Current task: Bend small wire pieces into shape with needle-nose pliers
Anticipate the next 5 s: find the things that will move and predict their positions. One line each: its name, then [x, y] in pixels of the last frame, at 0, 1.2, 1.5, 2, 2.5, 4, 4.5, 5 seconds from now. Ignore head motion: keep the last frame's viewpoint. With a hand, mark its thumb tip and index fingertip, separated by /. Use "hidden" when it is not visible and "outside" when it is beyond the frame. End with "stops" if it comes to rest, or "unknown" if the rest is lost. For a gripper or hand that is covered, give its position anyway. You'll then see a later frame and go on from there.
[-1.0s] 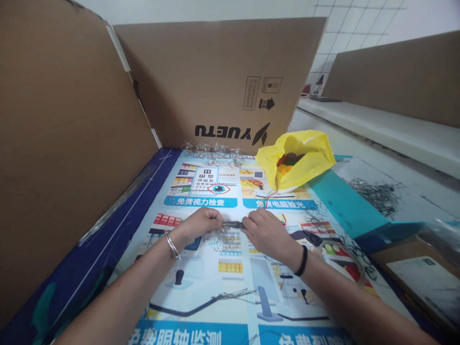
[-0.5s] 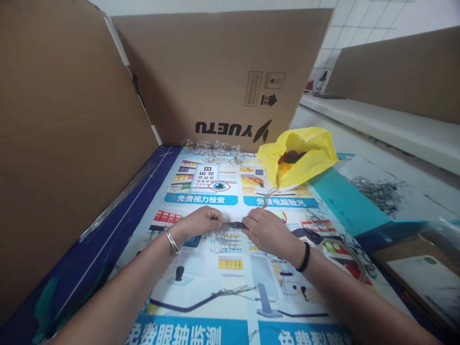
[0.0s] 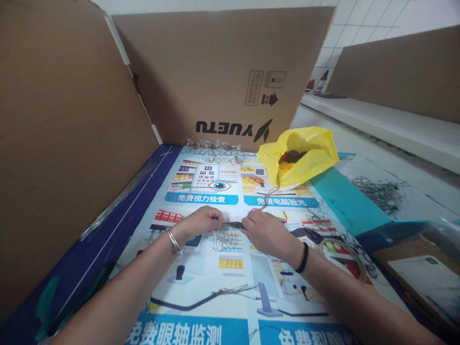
needle-nose pliers with yellow handles: [239, 225] [240, 228] [238, 229] [240, 228] [232, 226] [245, 217] [242, 225] [241, 227]
silver wire mesh ornament: [221, 238] [213, 242] [212, 244] [214, 240] [219, 241] [215, 238] stops
right hand: [244, 229]/[247, 228] [244, 232]/[247, 228] [244, 232]/[247, 230] [243, 232]/[247, 230] [228, 236]/[227, 226] [245, 222]/[245, 223] [246, 230]/[243, 225] [247, 231]/[244, 226]

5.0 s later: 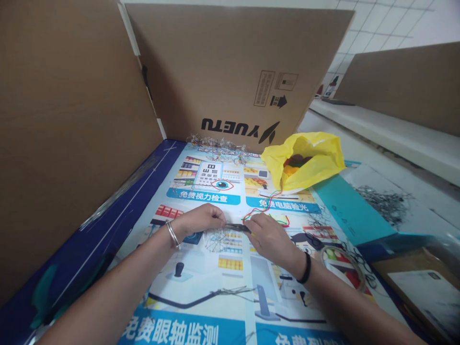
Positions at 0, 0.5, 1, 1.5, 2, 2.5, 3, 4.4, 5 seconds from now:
silver wire mesh ornament: [216, 240] [218, 238] [219, 238] [222, 237] [223, 235] [226, 232] stops

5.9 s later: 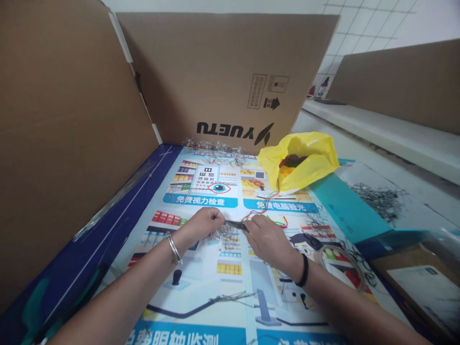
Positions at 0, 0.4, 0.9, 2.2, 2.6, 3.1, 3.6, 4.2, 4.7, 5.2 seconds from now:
needle-nose pliers with yellow handles: [241, 226] [241, 226] [245, 226] [249, 223] [248, 214] [243, 218] [242, 219] [247, 213] [243, 217] [240, 215]
silver wire mesh ornament: [225, 235] [224, 234] [226, 232] [224, 228] [230, 227] [230, 232] [232, 237] [233, 236] [231, 231] [234, 232]
left hand: [225, 222]/[222, 225] [223, 222]/[222, 226] [228, 221]/[222, 226] [227, 221]/[223, 223] [230, 217]/[226, 219] [231, 216]/[229, 224] [232, 218]/[233, 225] [232, 219]/[231, 224] [230, 213]/[231, 215] [232, 215]/[234, 218]
right hand: [247, 231]/[247, 229] [248, 230]/[248, 230] [247, 231]/[245, 229] [252, 228]/[249, 226] [243, 226]/[245, 225] [239, 228]/[243, 229] [240, 230]/[243, 232] [243, 220]/[246, 223] [249, 226]/[243, 214] [243, 223]/[244, 225]

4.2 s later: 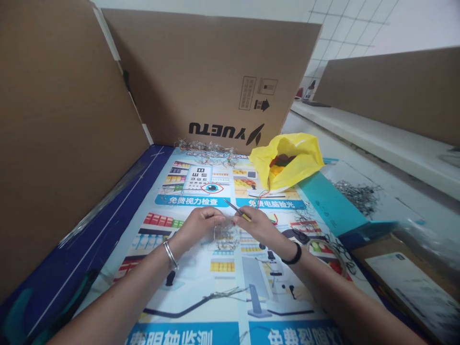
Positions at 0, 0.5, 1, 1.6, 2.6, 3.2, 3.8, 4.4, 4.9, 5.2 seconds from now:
silver wire mesh ornament: [226, 235] [223, 230] [226, 230] [227, 232] [226, 234] [227, 236] [227, 231] [223, 228] [216, 226] [217, 226]
left hand: [225, 218]/[223, 223] [222, 212]/[223, 215] [224, 215]/[226, 217] [225, 215]/[224, 222] [228, 216]/[229, 223] [227, 216]/[229, 223] [226, 212]/[227, 218] [220, 209]/[222, 215] [214, 205]/[216, 211] [215, 207]/[217, 214]
right hand: [235, 219]/[238, 222] [241, 224]/[235, 213] [235, 222]/[237, 224] [237, 223]/[234, 225] [238, 223]/[234, 228] [237, 224]/[235, 228] [236, 223]/[235, 228] [245, 218]/[244, 217] [248, 232]/[246, 221] [248, 226]/[245, 220]

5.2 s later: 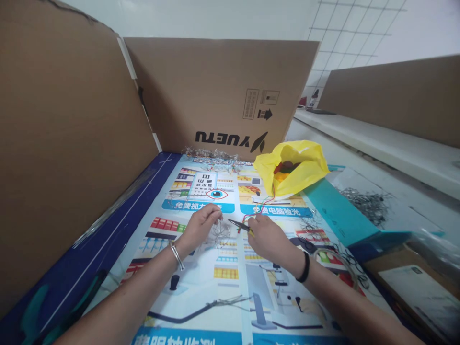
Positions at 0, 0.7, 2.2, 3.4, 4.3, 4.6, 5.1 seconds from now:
right hand: [252, 233]/[249, 227] [243, 233]/[243, 231] [242, 233]/[244, 236] [244, 234]/[244, 231] [243, 234]/[243, 234] [242, 234]/[244, 228] [241, 235]/[242, 228]

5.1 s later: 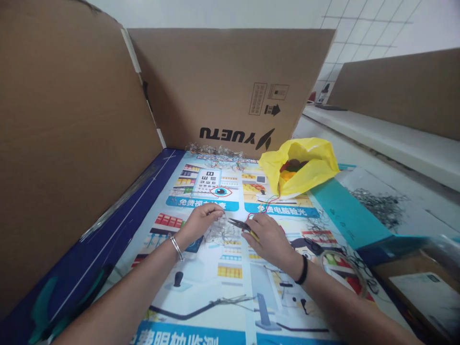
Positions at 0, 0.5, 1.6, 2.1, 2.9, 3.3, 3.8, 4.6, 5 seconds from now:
needle-nose pliers with yellow handles: [245, 226] [245, 227] [246, 225] [245, 225] [245, 225] [245, 225] [245, 225] [243, 226] [233, 217]
left hand: [222, 213]/[224, 216] [222, 213]/[225, 216] [219, 210]/[217, 215] [217, 213]/[218, 217] [186, 227]/[189, 231] [188, 228]/[193, 231] [188, 229]/[189, 234] [211, 223]/[214, 227] [225, 220]/[227, 225]
right hand: [245, 234]/[247, 226] [245, 234]/[245, 226] [247, 230]/[248, 219] [246, 230]/[247, 220] [246, 230]/[246, 220] [246, 231]/[246, 220] [246, 231]/[246, 220] [240, 236]/[238, 224] [230, 224]/[230, 232]

